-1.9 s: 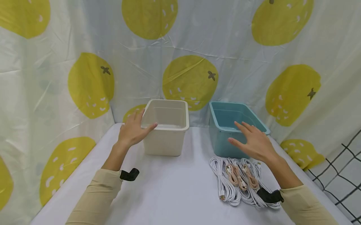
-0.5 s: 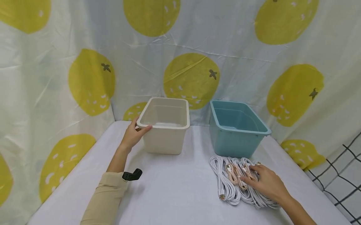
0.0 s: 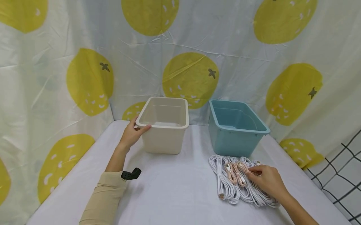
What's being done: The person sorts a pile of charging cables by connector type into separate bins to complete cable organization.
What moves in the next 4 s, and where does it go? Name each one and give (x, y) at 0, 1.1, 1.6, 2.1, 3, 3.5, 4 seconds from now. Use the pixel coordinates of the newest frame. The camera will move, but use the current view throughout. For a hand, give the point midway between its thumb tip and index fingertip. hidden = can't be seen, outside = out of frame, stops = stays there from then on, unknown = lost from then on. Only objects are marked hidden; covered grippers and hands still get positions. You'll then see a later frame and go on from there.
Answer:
small coiled pink cable: (248, 172) (233, 144) (222, 134) (212, 126) (190, 117) (180, 113) (172, 118)
right hand: (251, 173) (238, 145) (226, 136) (216, 127) (194, 119) (184, 115) (179, 114)

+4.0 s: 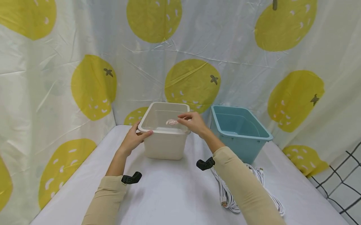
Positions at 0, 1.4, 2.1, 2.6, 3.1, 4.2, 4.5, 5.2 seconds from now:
right hand: (181, 119) (189, 120) (198, 126) (208, 131) (216, 137) (237, 158) (240, 164) (240, 172)

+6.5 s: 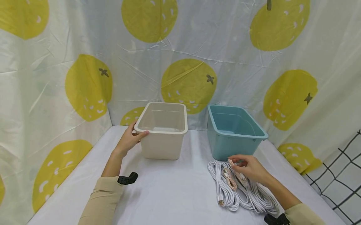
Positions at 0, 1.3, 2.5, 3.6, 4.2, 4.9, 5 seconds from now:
small coiled pink cable: (237, 171) (221, 138) (190, 122) hidden hidden hidden hidden
right hand: (234, 163) (219, 138) (188, 123) (170, 120) (181, 121) (195, 125) (197, 125)

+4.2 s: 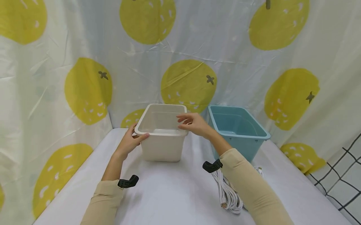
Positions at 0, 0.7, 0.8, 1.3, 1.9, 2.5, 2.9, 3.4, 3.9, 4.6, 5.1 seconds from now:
small coiled pink cable: (232, 182) (232, 182) (232, 182) (232, 182) (232, 182) (232, 182) (232, 182) (232, 182) (232, 181) (232, 178) (232, 171)
right hand: (181, 122) (195, 126) (197, 127) (206, 132) (216, 141) (227, 152) (232, 160) (236, 169) (234, 176) (233, 181) (235, 173)

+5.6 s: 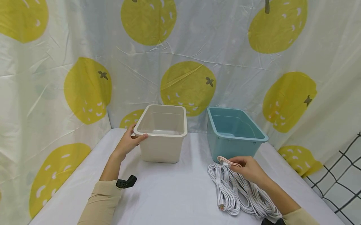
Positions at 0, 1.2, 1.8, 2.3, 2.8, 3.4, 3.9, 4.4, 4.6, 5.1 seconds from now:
small coiled pink cable: (229, 162) (206, 134) (188, 127) (178, 123) (174, 134) hidden hidden hidden hidden hidden
left hand: (146, 129) (145, 129) (145, 129) (145, 130) (146, 130) (145, 130) (145, 130) (146, 122) (154, 121) (167, 121)
right hand: (233, 166) (209, 136) (191, 129) (181, 125) (177, 125) (180, 123) (186, 123) (199, 122) (204, 123) (214, 124)

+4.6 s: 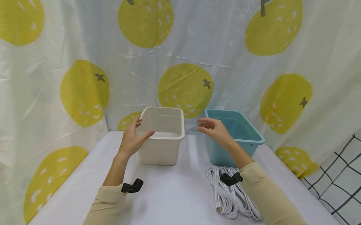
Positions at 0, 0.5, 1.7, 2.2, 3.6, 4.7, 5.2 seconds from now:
large coiled white cable: hidden (256, 192) (256, 192) (256, 192) (258, 192) (258, 180) (263, 175)
left hand: (151, 123) (164, 123) (208, 132) (218, 134) (223, 133) stops
right hand: (201, 125) (211, 125) (236, 138) (248, 152) (257, 189) (261, 181) (265, 175)

